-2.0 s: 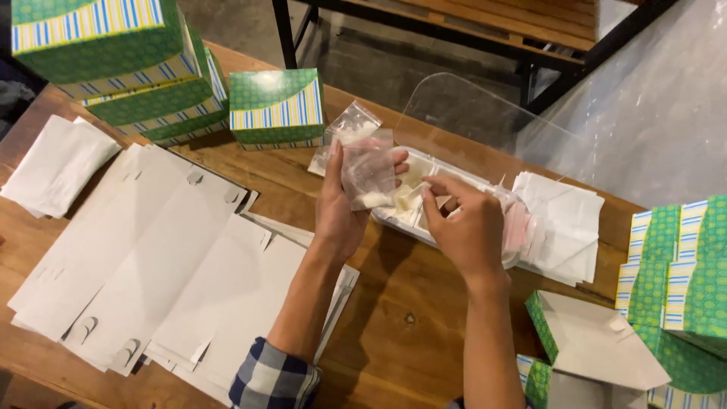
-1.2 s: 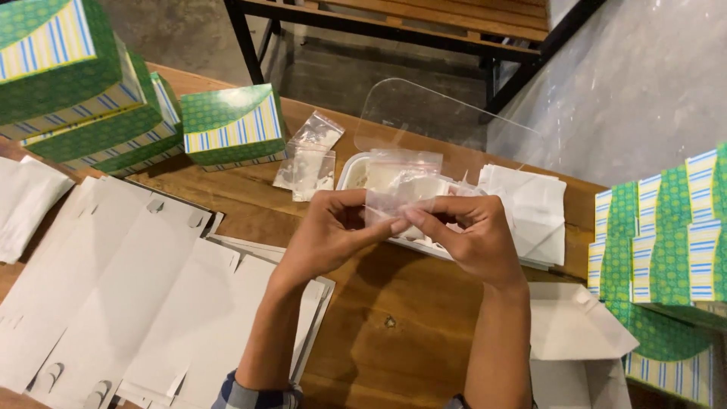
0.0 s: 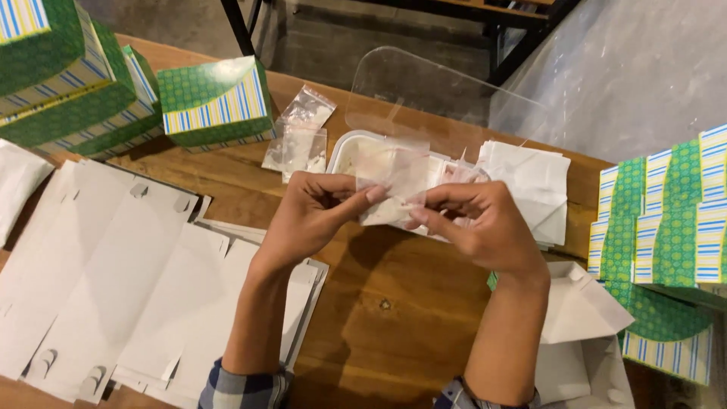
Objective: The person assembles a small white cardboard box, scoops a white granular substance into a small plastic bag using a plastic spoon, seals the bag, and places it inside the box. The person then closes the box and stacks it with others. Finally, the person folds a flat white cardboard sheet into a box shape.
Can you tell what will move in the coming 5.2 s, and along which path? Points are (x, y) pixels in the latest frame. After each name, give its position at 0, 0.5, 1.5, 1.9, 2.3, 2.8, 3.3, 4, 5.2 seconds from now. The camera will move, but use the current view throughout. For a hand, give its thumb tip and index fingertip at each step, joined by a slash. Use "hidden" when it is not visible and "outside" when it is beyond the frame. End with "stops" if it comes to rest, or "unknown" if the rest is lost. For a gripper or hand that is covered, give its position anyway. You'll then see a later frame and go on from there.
small clear zip bag with white granules: (392, 186) (380, 196) (390, 197) (403, 206) (404, 233) (401, 235) (392, 223) (386, 220) (387, 227)
left hand: (377, 192)/(381, 195) (365, 185)/(379, 169) (378, 185)/(381, 176) (384, 197)/(384, 185) (385, 219)/(387, 211) (384, 220)/(387, 211) (373, 214)/(374, 204) (372, 206)/(373, 198) (390, 214)/(392, 203)
right hand: (415, 216)/(407, 206) (413, 209)/(401, 186) (394, 202)/(393, 175) (396, 199)/(397, 185) (391, 217)/(394, 212) (393, 217)/(393, 216) (396, 213)/(395, 215) (404, 210)/(398, 213) (400, 210)/(402, 210)

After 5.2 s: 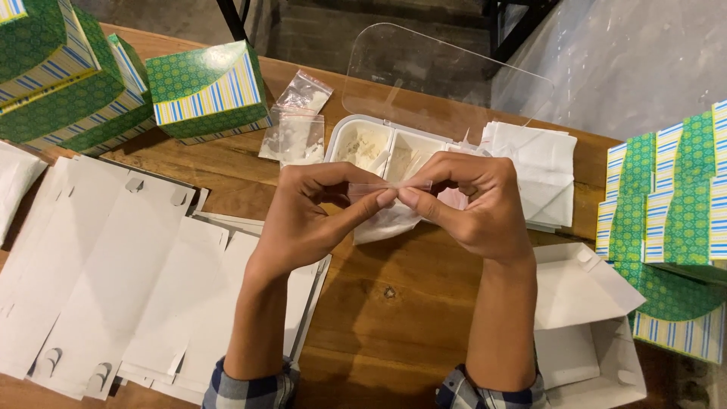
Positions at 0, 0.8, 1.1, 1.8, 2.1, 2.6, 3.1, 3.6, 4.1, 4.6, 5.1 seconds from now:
small clear zip bag with white granules: (389, 212) (392, 199) (422, 172) (409, 185) (396, 188) (417, 206) (474, 253) (604, 373) (629, 374) (573, 358) (575, 351)
left hand: (391, 198)/(392, 188) (380, 186)/(380, 178) (396, 291)/(411, 279) (371, 161)/(336, 105) (380, 170)/(383, 169) (430, 238)/(430, 245) (473, 275)/(472, 279) (581, 392)/(574, 369) outside/(566, 317) (511, 387)/(512, 284) (518, 392)/(524, 289)
right hand: (401, 194)/(404, 194) (416, 176)/(410, 189) (460, 150)/(441, 155) (442, 156)/(424, 162) (427, 161)/(411, 165) (455, 165)/(444, 175) (518, 225)/(509, 220) (631, 388)/(630, 393) (645, 394)/(642, 388) (588, 371)/(584, 370) (568, 368)/(541, 361)

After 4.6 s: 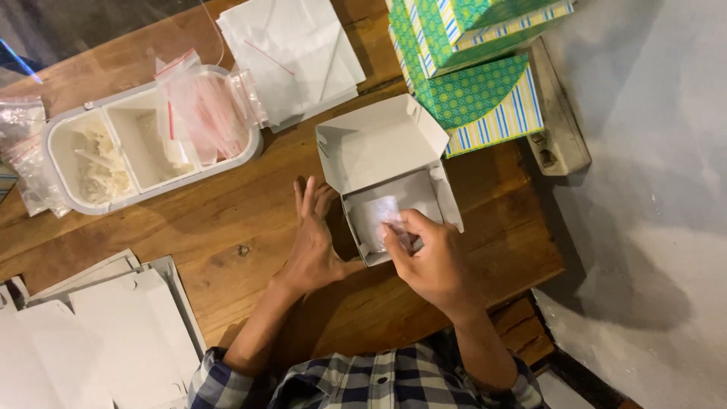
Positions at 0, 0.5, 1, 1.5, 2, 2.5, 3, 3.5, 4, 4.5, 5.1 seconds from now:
small clear zip bag with white granules: (384, 222) (394, 209) (318, 295) (318, 295) (318, 295) (318, 295) (318, 295) hidden hidden hidden hidden
green patterned cardboard box with white interior: (392, 187) (392, 187) (392, 187) (392, 187) (331, 265) (337, 259) (334, 279) (321, 293) (325, 292) (337, 281) (370, 297)
left hand: (376, 264)/(316, 185) (376, 267)/(324, 185) (355, 272)/(313, 183) (280, 339)/(209, 268) (357, 343)/(239, 340) (356, 337)/(287, 334) (351, 340)/(284, 316) (352, 348)/(290, 317) (354, 346)/(292, 312) (357, 361)/(293, 324) (372, 330)/(336, 278)
right hand: (386, 232)/(384, 232) (368, 240)/(366, 238) (411, 250)/(399, 235) (419, 226)/(421, 219) (398, 262)/(418, 226) (394, 297)/(425, 248) (384, 317)/(384, 287) (370, 337)/(347, 323) (370, 333)/(349, 330) (399, 303)/(368, 313) (380, 307)/(389, 250)

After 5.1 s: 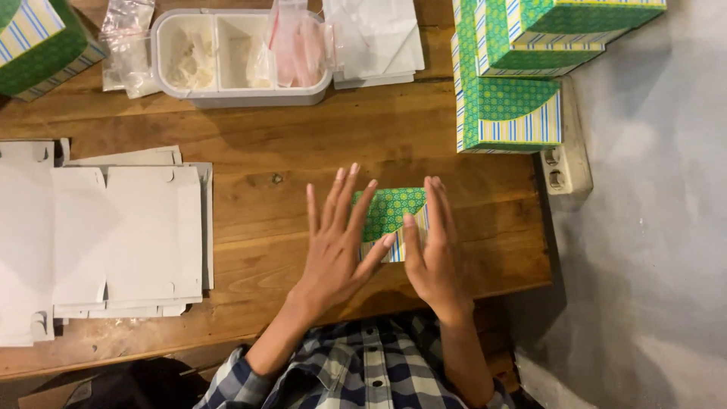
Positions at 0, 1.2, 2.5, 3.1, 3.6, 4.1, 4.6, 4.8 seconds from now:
green patterned cardboard box with white interior: (392, 224) (382, 224) (439, 228) (477, 226) (522, 113) (539, 122) (554, 103) (539, 99)
left hand: (396, 236)/(377, 184) (371, 212)/(362, 183) (458, 200)/(462, 190) (491, 278)/(479, 226) (517, 168)/(525, 116) (502, 180)/(512, 118) (493, 183)/(498, 118) (451, 175)/(438, 122)
right hand: (409, 217)/(424, 178) (406, 211)/(411, 175) (475, 201)/(468, 183) (534, 271)/(529, 253) (583, 149)/(605, 133) (566, 145)/(604, 126) (559, 141)/(594, 125) (561, 179)/(610, 168)

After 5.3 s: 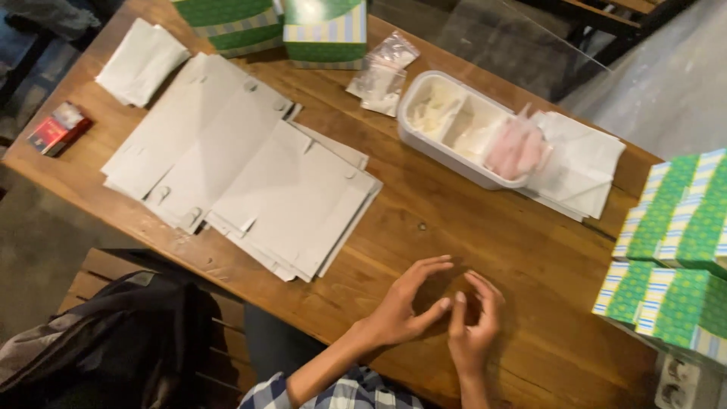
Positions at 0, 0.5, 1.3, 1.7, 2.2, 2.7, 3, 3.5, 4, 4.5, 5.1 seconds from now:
flat white cardboard box blank: (241, 167) (241, 167) (241, 167) (300, 181) (376, 229) (417, 267) (417, 267) (426, 270) (420, 281) (432, 311) (438, 277)
flat white cardboard box blank: hidden hidden hidden (245, 283) (245, 283) (245, 283) (324, 270) (316, 262) (324, 276) (307, 261) (203, 188)
left hand: (448, 300)/(452, 265) (358, 303)/(357, 299) (362, 314)/(360, 306) (367, 346)/(368, 345) (377, 356)/(374, 351) (288, 240)/(249, 209) (277, 206)/(254, 191) (253, 199)/(253, 188) (276, 224)/(277, 216) (252, 216)/(249, 207) (133, 203)/(111, 199)
right hand: (463, 294)/(468, 277) (347, 240)/(349, 242) (330, 225)/(338, 233) (391, 255)/(396, 258) (479, 311)/(483, 310) (529, 353)/(534, 352) (529, 352)/(534, 352) (545, 384)/(549, 376) (513, 346)/(513, 325) (553, 380)/(563, 337) (523, 346)/(522, 342)

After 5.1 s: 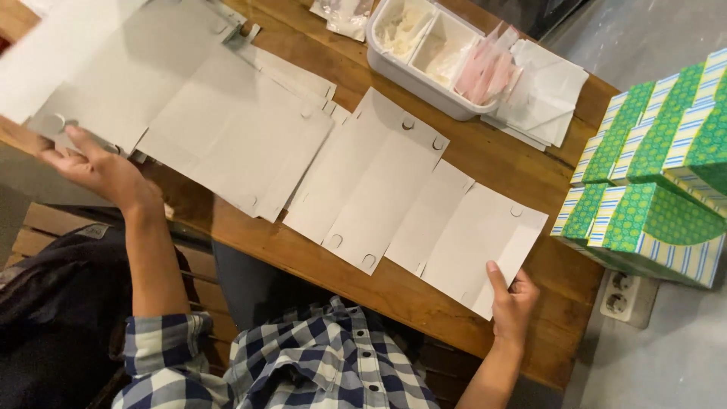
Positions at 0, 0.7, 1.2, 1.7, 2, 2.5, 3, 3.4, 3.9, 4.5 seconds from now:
flat white cardboard box blank: (411, 207) (418, 207) (435, 220) (429, 219) (429, 219) (429, 219) (429, 219) (429, 219) (426, 223) (430, 227)
flat white cardboard box blank: (153, 114) (192, 99) stops
left hand: (70, 130)/(42, 126) (353, 217)/(344, 173) (414, 266)/(408, 213) (410, 263)/(404, 212) (406, 250)/(402, 212) (437, 254)/(437, 211) (403, 236)/(395, 192) (413, 256)/(395, 190) (414, 262)/(396, 192) (412, 267)/(404, 195)
right hand: (491, 263)/(489, 261) (497, 264)/(496, 278) (445, 257)/(460, 233) (452, 245)/(476, 220) (482, 254)/(514, 237) (484, 255)/(516, 240) (479, 253)/(525, 246) (498, 262)/(531, 253) (509, 274)/(521, 257) (480, 294)/(490, 268)

